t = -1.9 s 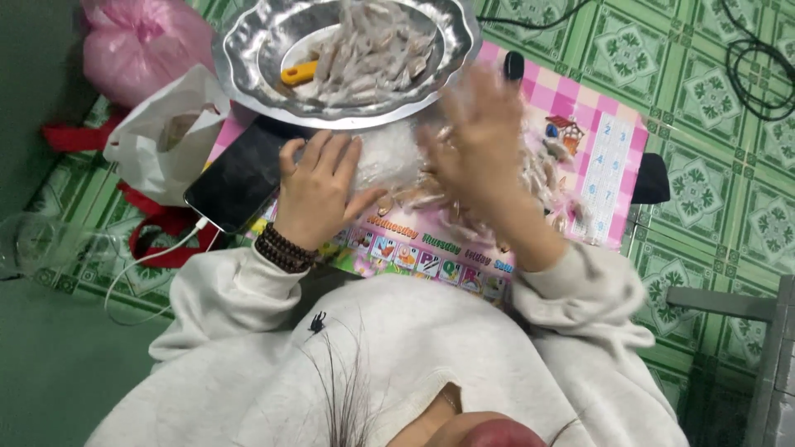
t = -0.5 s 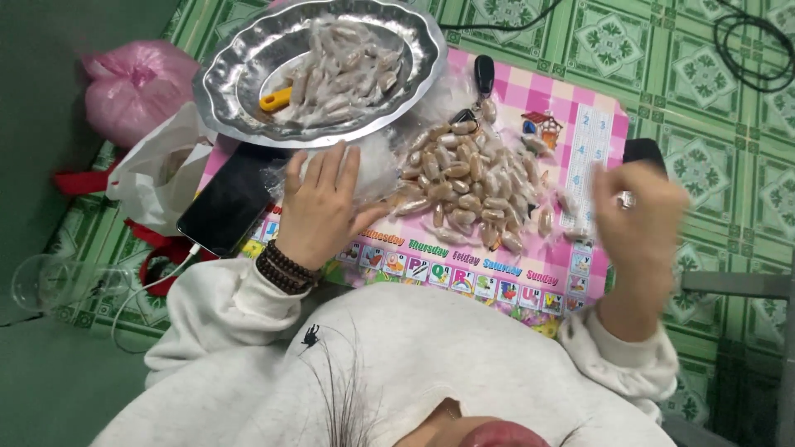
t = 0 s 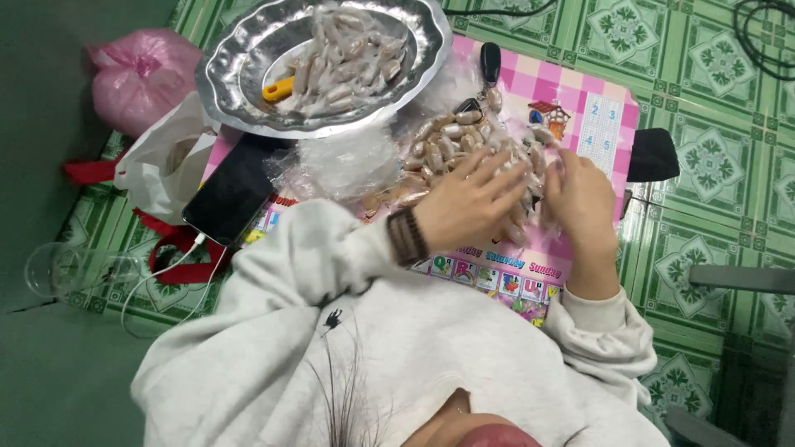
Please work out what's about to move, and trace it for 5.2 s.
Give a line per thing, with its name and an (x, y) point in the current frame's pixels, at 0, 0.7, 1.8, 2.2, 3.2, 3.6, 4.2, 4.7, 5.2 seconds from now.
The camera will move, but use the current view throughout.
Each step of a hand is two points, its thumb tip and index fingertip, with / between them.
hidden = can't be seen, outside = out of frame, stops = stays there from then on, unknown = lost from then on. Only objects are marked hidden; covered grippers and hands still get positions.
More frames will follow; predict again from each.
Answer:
thin clear plastic wrapper: hidden (535, 153) (517, 158) (521, 153) (512, 158) (521, 152) (533, 152) (509, 165) (508, 158)
left hand: (506, 216)/(524, 177) (517, 207)/(513, 149) (502, 184)/(503, 158) (494, 179)/(505, 146) (484, 156)/(491, 142) (499, 178)/(503, 154) (487, 162)/(491, 140) (479, 166)/(510, 142) (496, 173)/(507, 138)
right hand: (550, 168)/(562, 155) (555, 137)/(574, 124) (509, 181)/(509, 169) (511, 181)/(514, 172) (516, 182)/(548, 144) (513, 184)/(546, 142) (535, 172)/(563, 143) (520, 177)/(553, 146) (519, 183)/(518, 149)

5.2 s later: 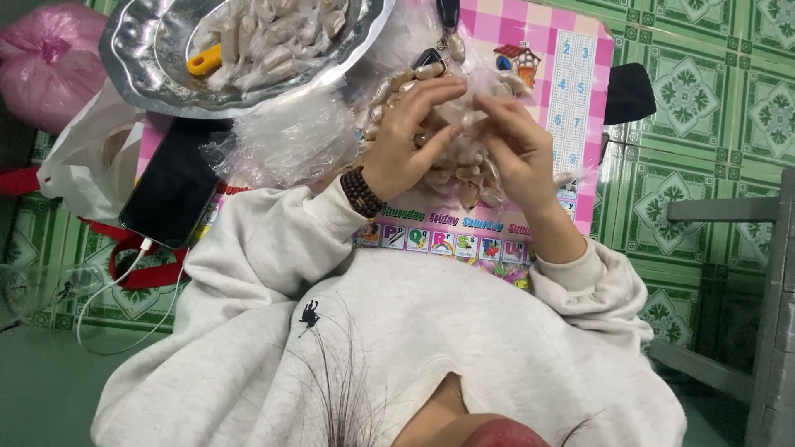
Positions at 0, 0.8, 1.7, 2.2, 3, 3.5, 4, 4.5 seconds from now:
thin clear plastic wrapper: (470, 109) (467, 114) (464, 131) (471, 121) (477, 123) (470, 130) (467, 136) (466, 138)
left hand: (458, 129)/(464, 86) (436, 103)/(415, 43) (459, 116)/(457, 118) (445, 106)/(442, 119) (443, 107)/(440, 130) (450, 106)/(450, 119) (454, 113)/(456, 130) (453, 111)/(454, 134)
right hand: (485, 137)/(479, 98) (504, 110)/(498, 113) (493, 116)/(482, 131) (509, 113)/(499, 123) (526, 117)/(513, 127) (503, 119)/(496, 141) (492, 126)/(481, 141) (494, 125)/(481, 150)

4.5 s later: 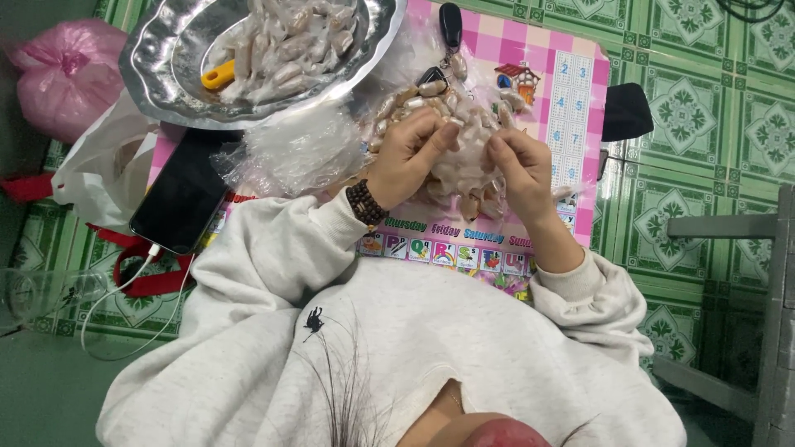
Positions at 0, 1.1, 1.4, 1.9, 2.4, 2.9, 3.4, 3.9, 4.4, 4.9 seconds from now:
thin clear plastic wrapper: (467, 151) (470, 143) (473, 143) (472, 140) (469, 140) (466, 140) (468, 145) (487, 136) (474, 152) (475, 166)
left hand: (454, 125)/(456, 148) (447, 114)/(443, 140) (438, 107)/(440, 136) (442, 112)/(437, 133) (436, 107)/(442, 122) (431, 107)/(435, 114) (431, 108)/(435, 114) (469, 161)/(492, 153) (464, 155)/(465, 146) (462, 145)/(459, 138)
right hand: (494, 140)/(481, 164) (504, 127)/(491, 146) (513, 120)/(489, 147) (511, 121)/(492, 139) (516, 119)/(493, 137) (509, 122)/(496, 155) (510, 124)/(506, 168) (532, 118)/(525, 150) (473, 160)/(476, 147) (497, 143)/(502, 143)

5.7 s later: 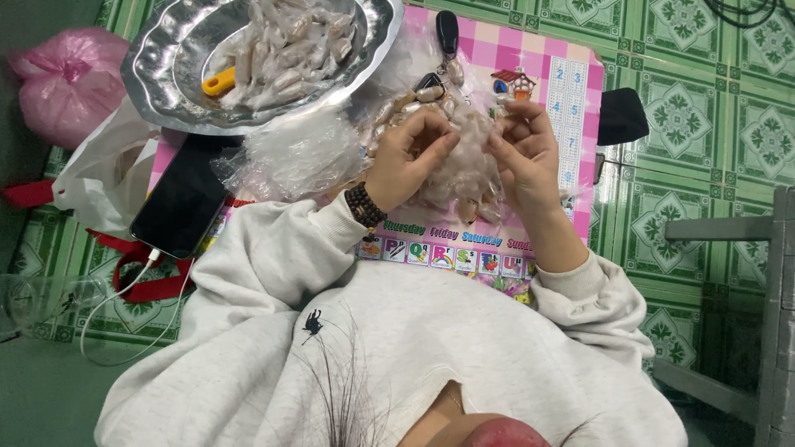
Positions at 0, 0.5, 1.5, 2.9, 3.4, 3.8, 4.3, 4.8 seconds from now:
thin clear plastic wrapper: (467, 155) (469, 147) (462, 152) (470, 156) (470, 152) (470, 152) (461, 161) (472, 196)
left hand: (455, 138)/(454, 137) (443, 121)/(445, 126) (446, 128)/(451, 121) (440, 124)/(443, 140) (447, 126)/(448, 113) (440, 127)/(435, 95) (442, 130)/(449, 103) (462, 165)/(478, 133)
right hand: (491, 137)/(512, 105) (503, 126)/(529, 109) (497, 132)/(489, 128) (515, 130)/(501, 128) (514, 123)/(492, 132) (516, 123)/(496, 132) (542, 122)/(462, 131) (525, 123)/(459, 149)

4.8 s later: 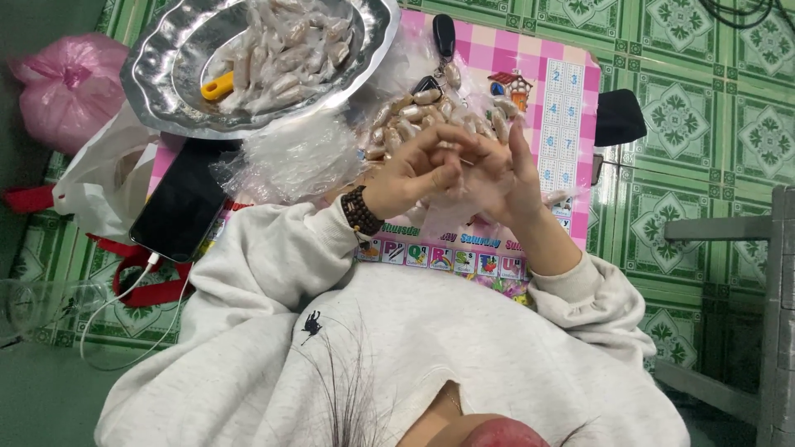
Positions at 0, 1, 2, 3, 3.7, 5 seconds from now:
thin clear plastic wrapper: (470, 196) (471, 205) (457, 185) (462, 161) (413, 71) (314, 175)
left hand: (458, 165)/(474, 133) (463, 182)/(481, 155) (447, 152)/(456, 113) (442, 135)/(453, 140) (337, 173)/(292, 121) (294, 167)/(281, 140)
right hand: (522, 123)/(456, 149) (523, 129)/(465, 159) (551, 129)/(458, 145) (502, 135)/(476, 143) (489, 31)/(479, 49) (323, 204)/(304, 159)

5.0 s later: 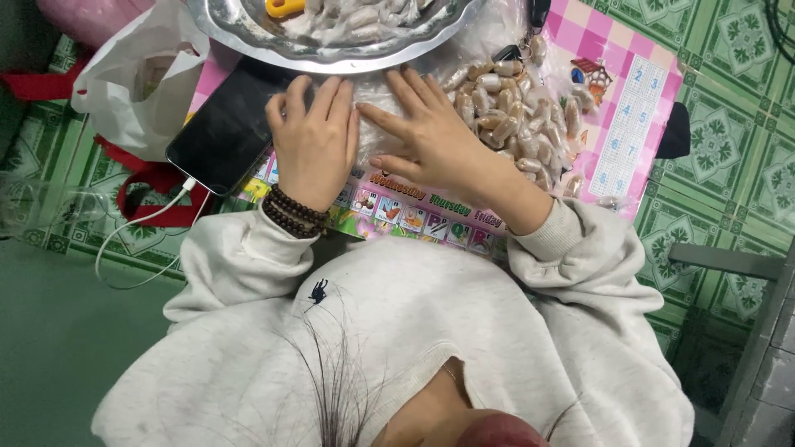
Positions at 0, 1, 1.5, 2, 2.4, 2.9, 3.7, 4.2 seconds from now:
thin clear plastic wrapper: hidden hidden hidden (561, 92) (545, 101) (541, 109) (533, 104) (537, 115)
left hand: (352, 111)/(346, 77) (394, 124)/(378, 87) (462, 133)/(456, 80) (555, 133)/(554, 102) (529, 121)/(539, 111) (530, 139)/(534, 62) (520, 134)/(519, 55) (523, 133)/(525, 109)
right hand: (372, 158)/(361, 105) (391, 150)/(393, 91) (614, 108)/(624, 91) (568, 112)/(597, 78) (547, 132)/(576, 110) (566, 129)/(591, 115) (531, 148)/(548, 114) (531, 141)/(554, 109)

